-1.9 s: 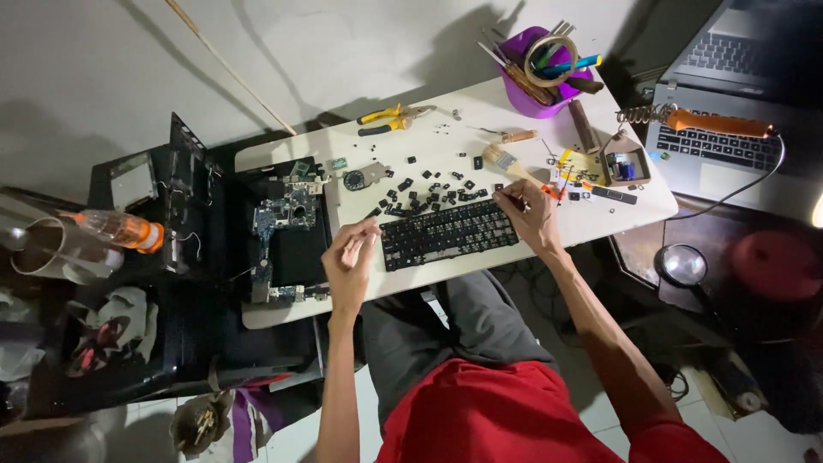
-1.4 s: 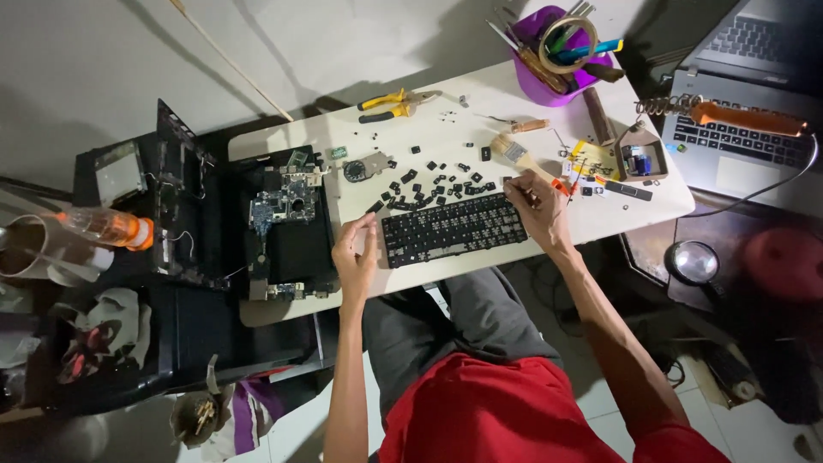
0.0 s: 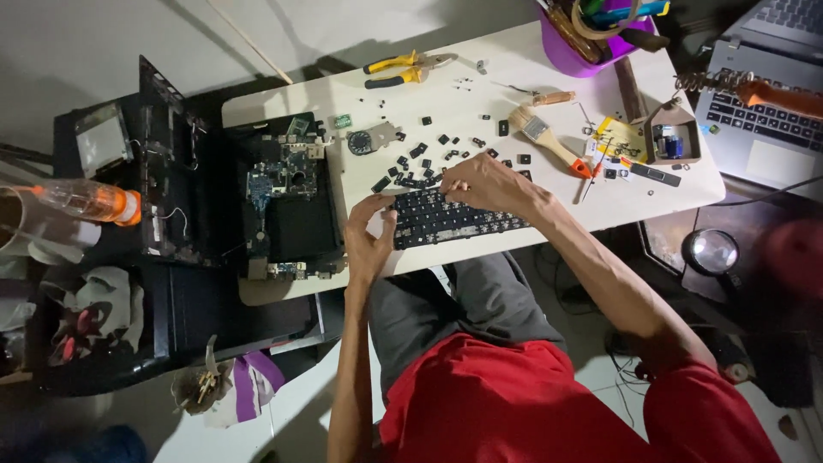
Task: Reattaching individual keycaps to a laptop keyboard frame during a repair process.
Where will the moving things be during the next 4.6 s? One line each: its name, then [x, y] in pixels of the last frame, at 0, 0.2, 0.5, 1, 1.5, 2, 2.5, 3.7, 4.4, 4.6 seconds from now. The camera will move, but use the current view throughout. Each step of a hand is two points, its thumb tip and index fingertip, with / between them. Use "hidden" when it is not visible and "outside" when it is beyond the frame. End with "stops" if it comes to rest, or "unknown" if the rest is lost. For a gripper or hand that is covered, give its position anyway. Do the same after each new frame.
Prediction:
left hand: [392, 211]/[393, 199] [394, 213]/[395, 200] [397, 214]/[396, 200] [437, 240]/[407, 194] stops
right hand: [448, 195]/[441, 193] [448, 199]/[440, 197] [446, 202]/[439, 199] [447, 198]/[446, 197] [447, 199]/[449, 200] [446, 197]/[447, 188] [446, 202]/[457, 192] [444, 201]/[454, 194] [460, 189]/[467, 184] [488, 170]/[491, 165]

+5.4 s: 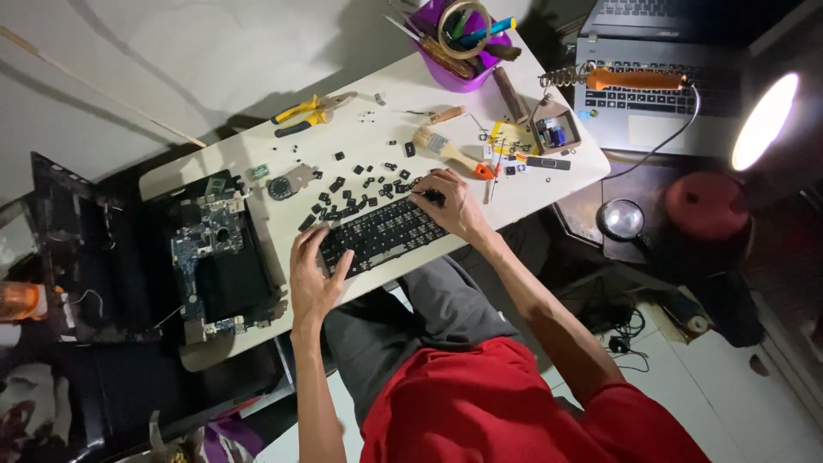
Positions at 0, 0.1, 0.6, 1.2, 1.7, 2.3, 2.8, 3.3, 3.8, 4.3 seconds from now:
small black keycap: hidden hidden [394, 179] [394, 179] [377, 193] [375, 225] [380, 224] [382, 226] hidden hidden
left hand: [351, 251]/[329, 229] [350, 251]/[327, 229] [312, 245]/[297, 226] [297, 246]/[287, 227] [316, 245]/[305, 228] [389, 255]/[360, 221] [392, 259]/[362, 220] [393, 259]/[360, 221] [392, 257]/[361, 220] [391, 256]/[373, 226]
right hand: [410, 196]/[414, 191] [410, 195]/[414, 189] [407, 168]/[401, 167] [394, 178]/[389, 176] [381, 193]/[379, 193] [378, 224]/[375, 224] [385, 224]/[381, 222] [381, 223]/[383, 221] [388, 232]/[395, 213] [383, 221]/[387, 214]

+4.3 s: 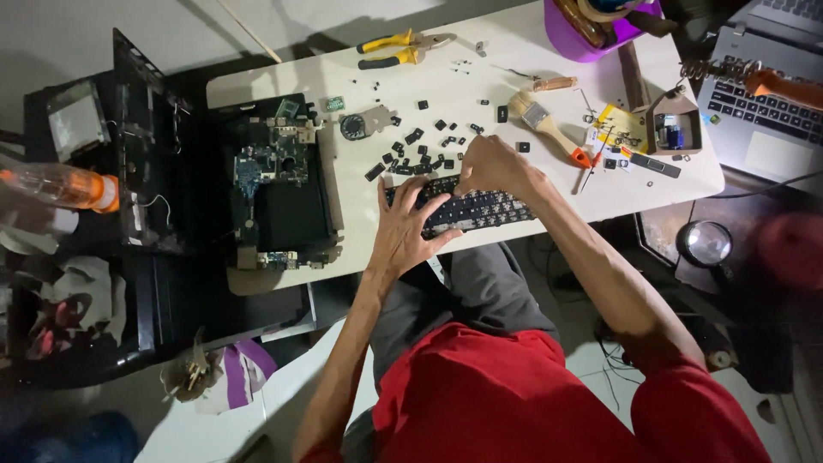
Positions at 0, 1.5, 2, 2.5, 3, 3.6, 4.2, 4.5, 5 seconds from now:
left hand: [460, 233]/[449, 197] [429, 206]/[407, 170] [400, 195]/[384, 167] [386, 191]/[372, 167] [356, 189]/[349, 168] [357, 191]/[352, 171] [361, 190]/[365, 174] [362, 191]/[367, 176] [377, 186]/[381, 171]
right hand: [455, 192]/[460, 186] [507, 169]/[514, 165] [518, 168]/[524, 165] [518, 164]/[522, 160] [526, 157]/[527, 152] stops

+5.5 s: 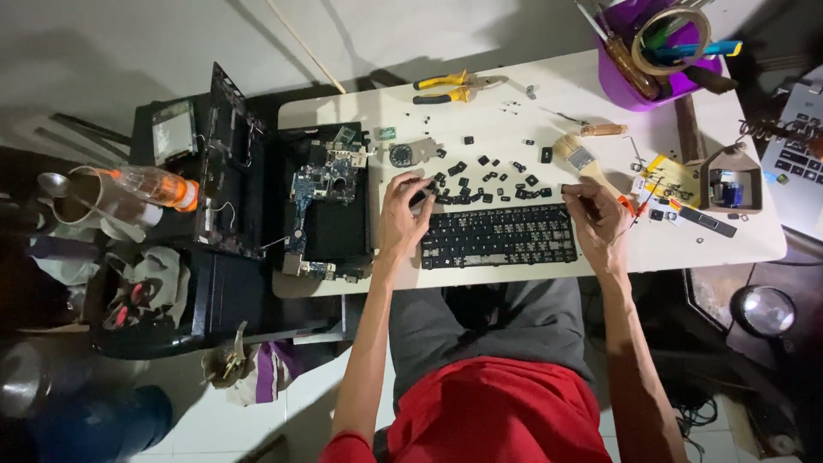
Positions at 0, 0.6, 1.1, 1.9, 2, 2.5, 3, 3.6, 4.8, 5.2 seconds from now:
small black keycap: hidden hidden [473, 195] [461, 191] [460, 194] [469, 195] [495, 222] stops
left hand: [432, 195]/[430, 182] [416, 190]/[423, 184] [428, 190]/[426, 184] [420, 186]/[425, 176] [421, 187]/[425, 176] [422, 188]/[424, 176] [491, 251]/[480, 212] [497, 266]/[487, 216] [497, 266]/[497, 233] [497, 265]/[492, 225]
right hand: [567, 196]/[567, 188] [571, 192]/[570, 189] [601, 183]/[590, 178] [467, 196]/[469, 194] [466, 196]/[467, 192] [471, 199]/[472, 198] [498, 225]/[495, 223] [501, 225]/[501, 221] [504, 226]/[508, 219] [503, 229]/[502, 222]

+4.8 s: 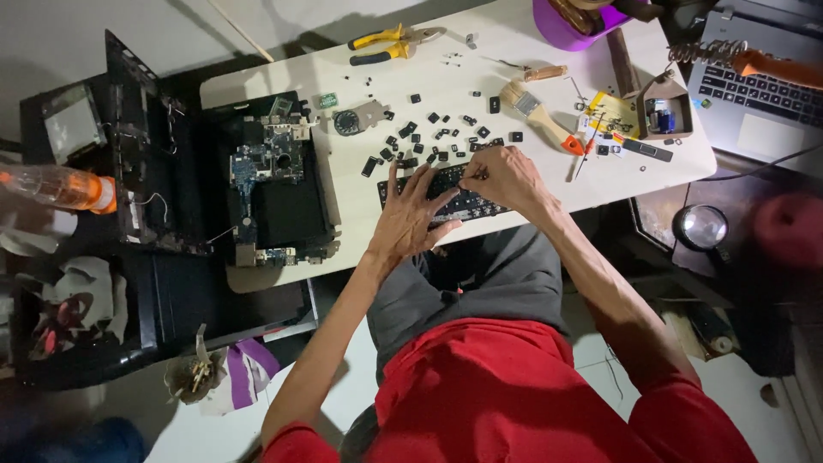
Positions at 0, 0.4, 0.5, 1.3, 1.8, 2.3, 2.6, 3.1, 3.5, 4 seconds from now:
left hand: [462, 224]/[457, 191] [462, 223]/[451, 184] [461, 223]/[449, 184] [460, 225]/[448, 184] [461, 223]/[452, 189] [461, 221]/[453, 187] [462, 223]/[453, 189] [462, 221]/[454, 185] [462, 221]/[453, 173] [415, 195]/[394, 158]
right hand: [463, 183]/[466, 176] [463, 187]/[461, 180] [463, 187]/[461, 180] [459, 184]/[459, 179] [463, 178]/[461, 174] [461, 182]/[463, 175] [461, 180]/[461, 172] [462, 185]/[465, 170] [477, 169]/[478, 163] [521, 161]/[523, 159]

